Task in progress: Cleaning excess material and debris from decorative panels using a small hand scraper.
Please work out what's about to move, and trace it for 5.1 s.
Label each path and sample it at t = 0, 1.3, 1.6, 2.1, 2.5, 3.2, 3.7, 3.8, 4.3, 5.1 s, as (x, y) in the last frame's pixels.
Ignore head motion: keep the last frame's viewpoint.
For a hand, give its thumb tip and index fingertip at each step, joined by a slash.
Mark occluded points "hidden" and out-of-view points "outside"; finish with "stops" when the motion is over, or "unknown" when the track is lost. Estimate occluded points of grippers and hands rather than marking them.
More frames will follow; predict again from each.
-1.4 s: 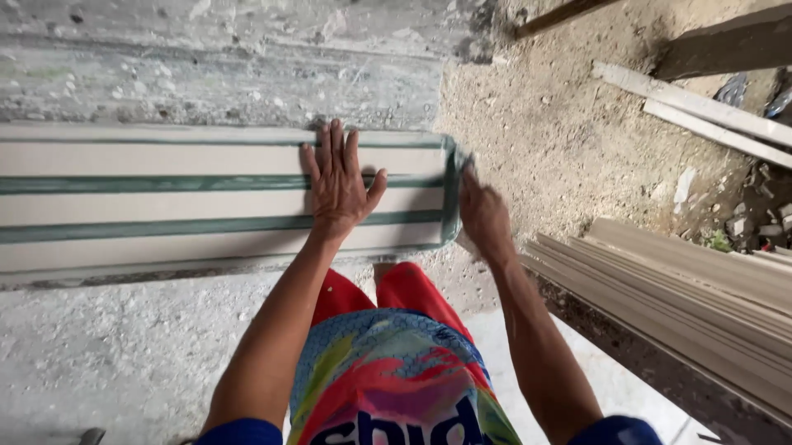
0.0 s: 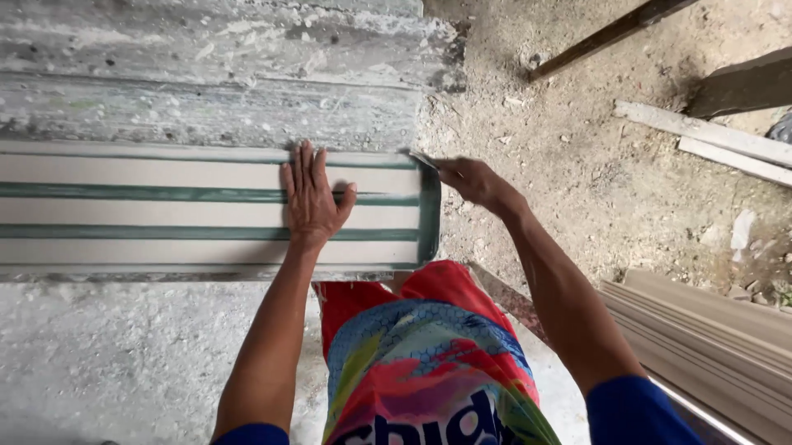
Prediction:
small metal hand scraper with red handle: (433, 166) (456, 243) (439, 254) (582, 163) (477, 191) (382, 162) (375, 166) (403, 170) (353, 168) (370, 168)
left hand: (355, 188)/(323, 152) (340, 215)/(292, 188) (340, 214)/(293, 187) (345, 215)/(294, 186) (340, 220)/(290, 186) (227, 196)/(169, 203) (225, 200)/(168, 210) (223, 200)/(169, 214) (226, 202)/(181, 219) (227, 204)/(181, 218)
right hand: (439, 181)/(437, 171) (467, 256)/(457, 239) (460, 254)/(451, 243) (572, 180)/(594, 173) (476, 214)/(482, 195) (398, 171)/(384, 159) (396, 181)/(380, 167) (418, 181)/(397, 168) (364, 174)/(352, 161) (379, 176)/(374, 163)

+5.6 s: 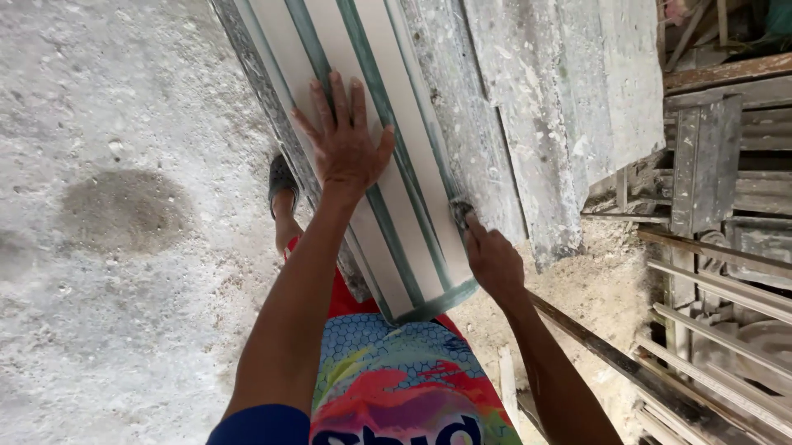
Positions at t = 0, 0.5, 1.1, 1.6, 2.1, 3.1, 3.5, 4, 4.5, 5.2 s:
small metal hand scraper with red handle: (464, 218) (461, 169) (462, 178) (445, 88) (426, 102) (428, 94) outside (411, 82) outside outside
right hand: (467, 228)/(467, 212) (451, 177)/(455, 164) (459, 183)/(456, 178) (436, 110)/(438, 91) (426, 125)/(424, 106) (425, 112)/(423, 93) outside (412, 97)/(412, 82) outside outside

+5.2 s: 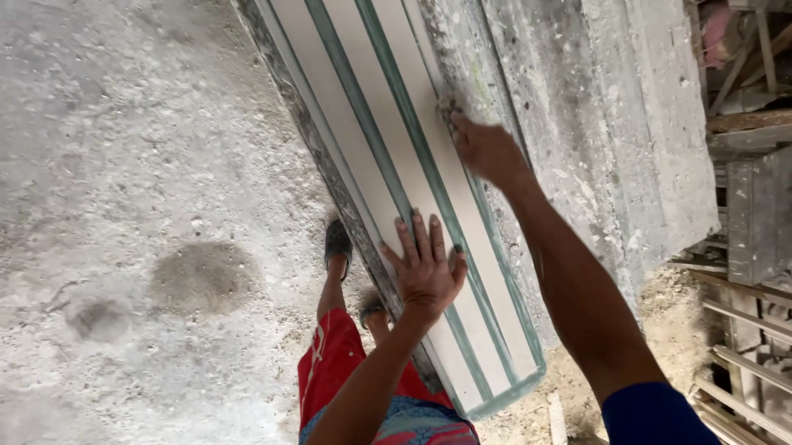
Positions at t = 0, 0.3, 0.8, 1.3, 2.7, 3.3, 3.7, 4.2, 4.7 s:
small metal hand scraper with red handle: (454, 119) (480, 113) (466, 149) (486, 162) (513, 260) (558, 360) (546, 392) (542, 386) (552, 390)
left hand: (458, 252)/(434, 217) (455, 246)/(432, 209) (401, 95)/(366, 52) (401, 94)/(366, 49) (394, 95)/(366, 47) (415, 124)/(383, 80) (457, 231)/(429, 183) (463, 229)/(429, 181) (464, 229)/(428, 181)
right hand: (457, 137)/(452, 124) (475, 135)/(472, 114) (470, 168)/(466, 151) (483, 170)/(482, 159) (517, 278)/(516, 291) (569, 357)/(570, 350) (564, 384)/(548, 375) (548, 392)/(544, 387) (554, 403)/(550, 399)

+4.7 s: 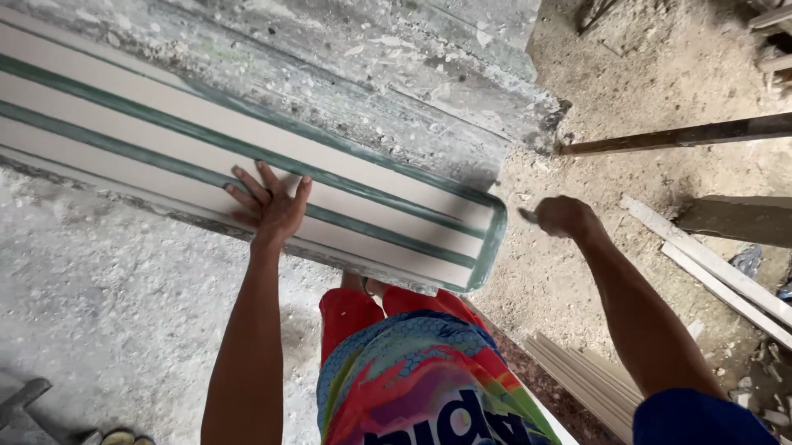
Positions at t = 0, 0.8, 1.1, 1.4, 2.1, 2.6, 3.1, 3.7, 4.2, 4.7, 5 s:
small metal hand scraper with red handle: (533, 218) (505, 256) (503, 259) (492, 237) (350, 146) (365, 155) (362, 150) (333, 139) (204, 91) (177, 72) (205, 93)
left hand: (307, 174)/(259, 164) (361, 234)/(319, 201) (368, 242)/(328, 205) (368, 240)/(330, 207) (210, 146)/(177, 117) (116, 102)/(46, 77) (135, 116)/(71, 91) (115, 102)/(46, 78) (114, 109)/(58, 85) outside outside
right hand: (540, 226)/(539, 225) (506, 273)/(506, 253) (502, 276)/(502, 254) (494, 255)/(492, 233) (353, 155)/(359, 147) (364, 165)/(369, 156) (355, 158)/(363, 153) (329, 147)/(338, 144) (202, 102)/(214, 96) (168, 82)/(185, 69) (198, 106)/(214, 99)

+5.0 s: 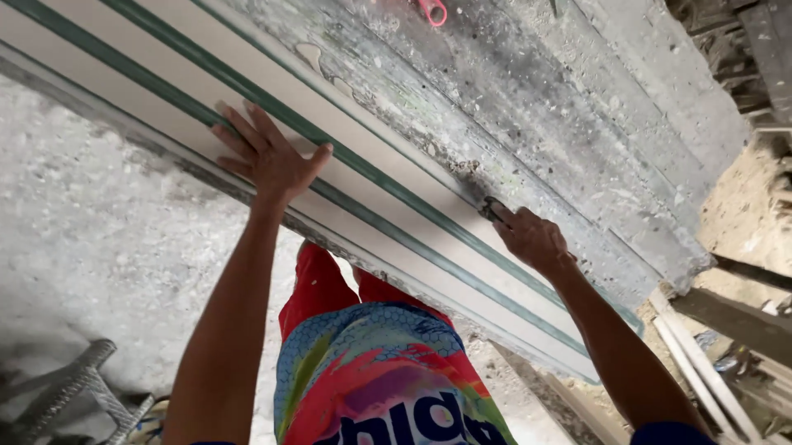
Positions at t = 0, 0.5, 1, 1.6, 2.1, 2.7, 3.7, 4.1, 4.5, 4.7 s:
small metal hand scraper with red handle: (499, 214) (439, 169) (498, 217) (459, 159) (473, 191) (469, 195) (477, 195) (407, 126) (441, 171) (398, 142)
right hand: (498, 228)/(498, 216) (439, 178)/(439, 163) (501, 226)/(498, 209) (464, 174)/(457, 158) (477, 205)/(477, 188) (475, 207)/(473, 193) (477, 201)/(475, 185) (411, 137)/(410, 126) (440, 184)/(439, 167) (400, 156)/(403, 137)

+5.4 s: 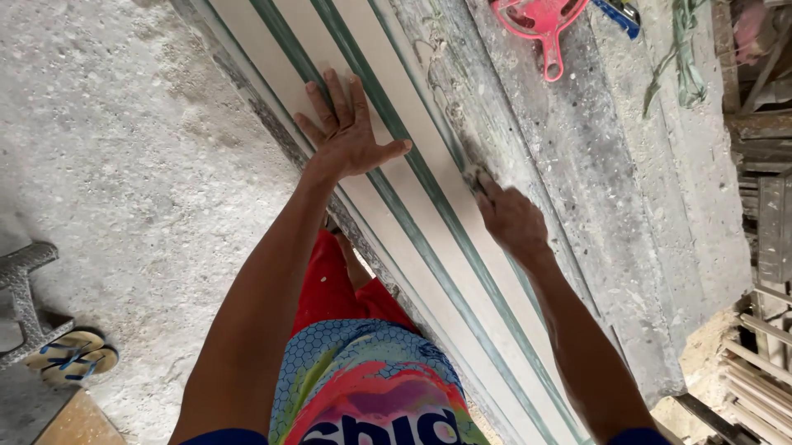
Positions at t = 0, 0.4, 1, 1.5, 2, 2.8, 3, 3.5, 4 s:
small metal hand scraper with red handle: (483, 184) (479, 129) (479, 130) (416, 78) (440, 120) (405, 32) outside outside (397, 41)
left hand: (405, 148)/(353, 80) (404, 148)/(353, 80) (406, 142)/(352, 79) (408, 143)/(354, 80) (406, 147)/(357, 88) outside outside stops
right hand: (478, 193)/(480, 178) (474, 136)/(473, 116) (474, 147)/(478, 129) (415, 90)/(420, 74) (433, 131)/(442, 118) (400, 40)/(403, 22) outside (369, 8)/outside (386, 39)/(405, 32)

